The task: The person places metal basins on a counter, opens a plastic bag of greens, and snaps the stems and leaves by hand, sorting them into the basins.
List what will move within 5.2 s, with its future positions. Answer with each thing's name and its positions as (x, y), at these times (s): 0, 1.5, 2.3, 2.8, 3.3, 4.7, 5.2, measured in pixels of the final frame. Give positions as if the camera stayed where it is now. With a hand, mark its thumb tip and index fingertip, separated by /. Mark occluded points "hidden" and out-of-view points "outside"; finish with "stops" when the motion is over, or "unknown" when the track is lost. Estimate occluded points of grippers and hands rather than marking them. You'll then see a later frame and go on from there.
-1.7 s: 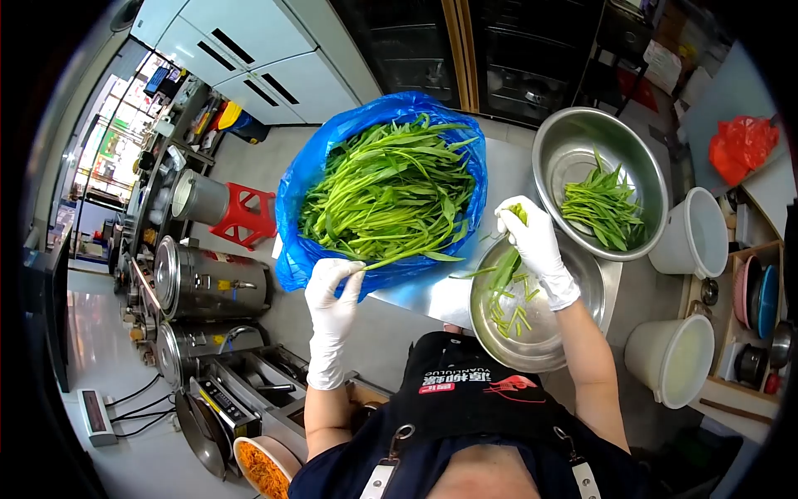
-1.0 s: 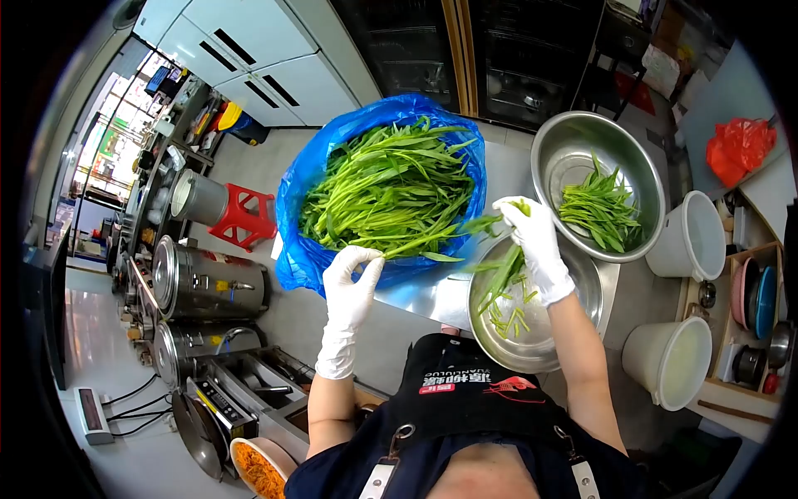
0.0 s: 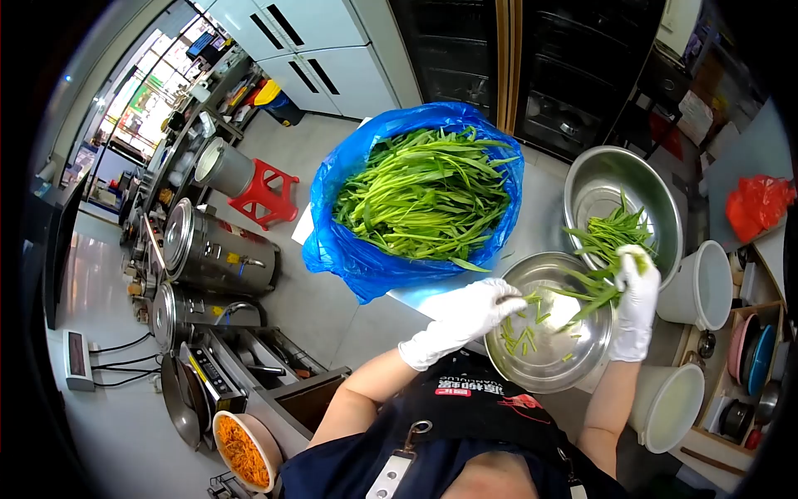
bunch of leafy greens: (606, 287) (506, 254) (491, 258) (503, 285) (506, 281) (579, 316) (564, 314)
left hand: (518, 303)/(514, 294) (407, 267)/(415, 256) (407, 277)/(422, 265) (406, 253)/(406, 247) (443, 242)/(459, 228) (401, 227)/(393, 225) (364, 211)/(360, 204)
right hand: (624, 253)/(618, 251) (447, 266)/(438, 247) (431, 255)/(435, 248) (446, 254)/(441, 247) (461, 243)/(457, 245) (601, 274)/(593, 277) (576, 261)/(572, 267)

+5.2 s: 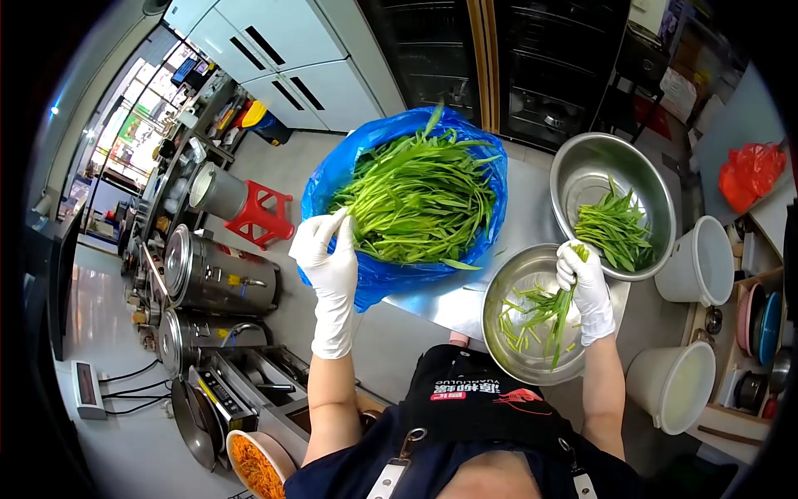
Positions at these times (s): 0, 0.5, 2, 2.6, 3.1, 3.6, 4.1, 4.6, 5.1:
bunch of leafy greens: (559, 303) (554, 245) (573, 287) (579, 227) (565, 239) (548, 272) (555, 226) (566, 263) (534, 284)
leafy green stalk: (389, 172) (499, 226) hidden hidden hidden hidden hidden hidden hidden
leafy green stalk: hidden hidden (432, 130) (493, 218) (476, 218) (490, 214) (518, 228) hidden hidden
left hand: (350, 220)/(345, 214) (448, 268)/(448, 258) (391, 144)/(391, 134) (439, 226)/(457, 211) (405, 210)/(409, 175) (433, 223)/(441, 211) (460, 240)/(464, 229) (401, 222)/(403, 215) (416, 227)/(418, 219)
right hand: (564, 249)/(562, 255) (491, 273)/(477, 247) (589, 248)/(582, 250) (514, 231)/(512, 215) (524, 246)/(518, 234) (544, 226)/(541, 214) (481, 249)/(473, 229) (572, 210)/(564, 209) (515, 242)/(509, 239)

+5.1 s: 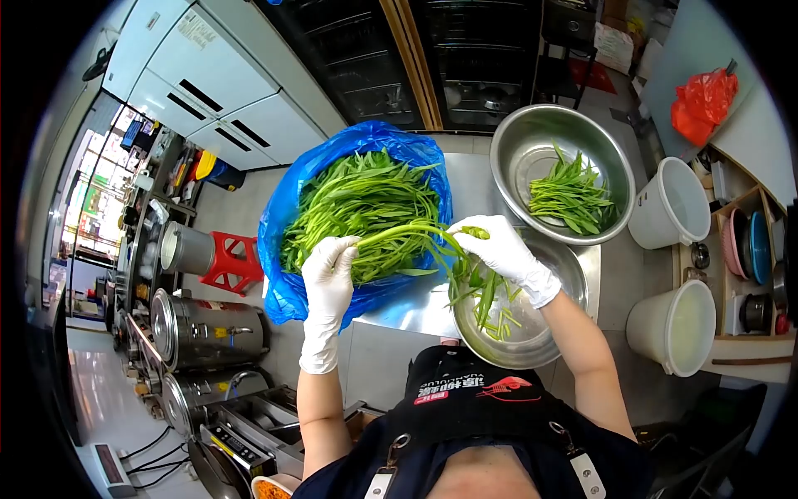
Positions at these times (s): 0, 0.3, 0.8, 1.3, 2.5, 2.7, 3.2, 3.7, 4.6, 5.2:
bunch of leafy greens: (486, 274) (487, 282) (499, 258) (516, 227) (531, 271) (523, 277) (520, 284) (503, 270) (487, 261) (496, 233)
leafy green stalk: (418, 227) (421, 225) (445, 241) (438, 257) hidden hidden hidden hidden hidden hidden
leafy green stalk: hidden hidden hidden hidden hidden (352, 184) (356, 187) (380, 223) (430, 251) (435, 255)
left hand: (355, 249)/(355, 240) (360, 246)/(360, 237) (399, 259)/(399, 252) (416, 255)/(429, 258) (314, 204)/(310, 202) (313, 204)/(310, 200) (310, 214)/(312, 214) (326, 274)/(323, 257) (387, 281)/(386, 268) (409, 276)/(401, 298)
right hand: (456, 239)/(450, 237) (459, 236)/(453, 244) (509, 202)/(503, 204) (453, 266)/(447, 253) (561, 218)/(552, 224) (554, 219)/(546, 226) (537, 215)/(535, 225) (486, 227)/(484, 220) (480, 207)/(473, 208) (432, 282)/(420, 263)

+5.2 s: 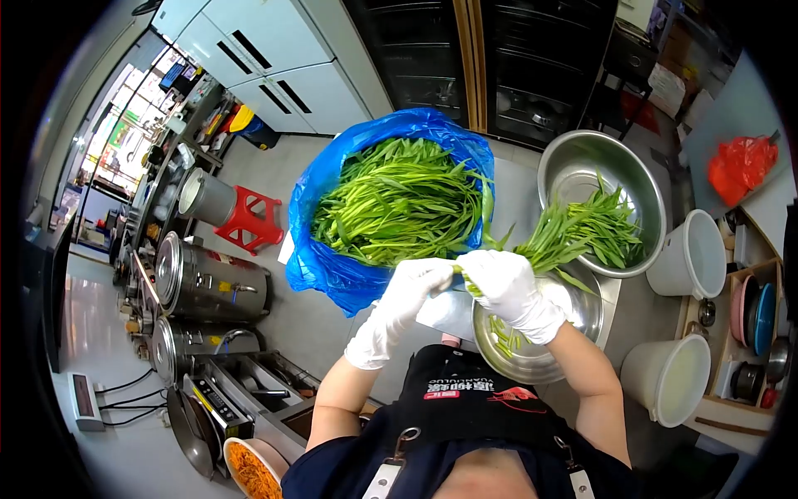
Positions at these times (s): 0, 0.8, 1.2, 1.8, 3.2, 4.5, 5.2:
bunch of leafy greens: (542, 247) (581, 289) (561, 296) (556, 235) (578, 311) (532, 247) (539, 277)
leafy green stalk: hidden hidden (438, 177) (459, 229) hidden hidden hidden
leafy green stalk: hidden hidden hidden hidden (413, 174) (471, 228) hidden
left hand: (450, 270)/(438, 290) (412, 180)/(409, 182) (397, 191)/(398, 183) (435, 244)/(433, 234) (370, 183)/(369, 174) (442, 256)/(445, 247) (389, 265)/(390, 252)
right hand: (470, 281)/(464, 260) (604, 249)/(599, 246) (564, 247)/(567, 245) (478, 250)/(473, 225) (602, 260)/(598, 261) (459, 264)/(454, 249) (539, 230)/(536, 226)

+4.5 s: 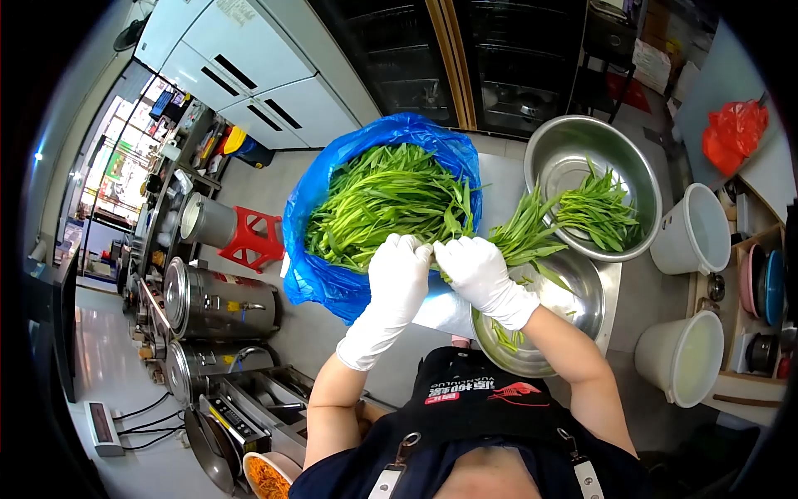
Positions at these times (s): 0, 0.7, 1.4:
bunch of leafy greens: (517, 240) (530, 269) (501, 297)
left hand: (428, 258)/(429, 249) (379, 271)/(378, 258) (385, 265)/(387, 257)
right hand: (446, 264)/(439, 250) (525, 222)/(522, 218) (462, 262)/(460, 257)

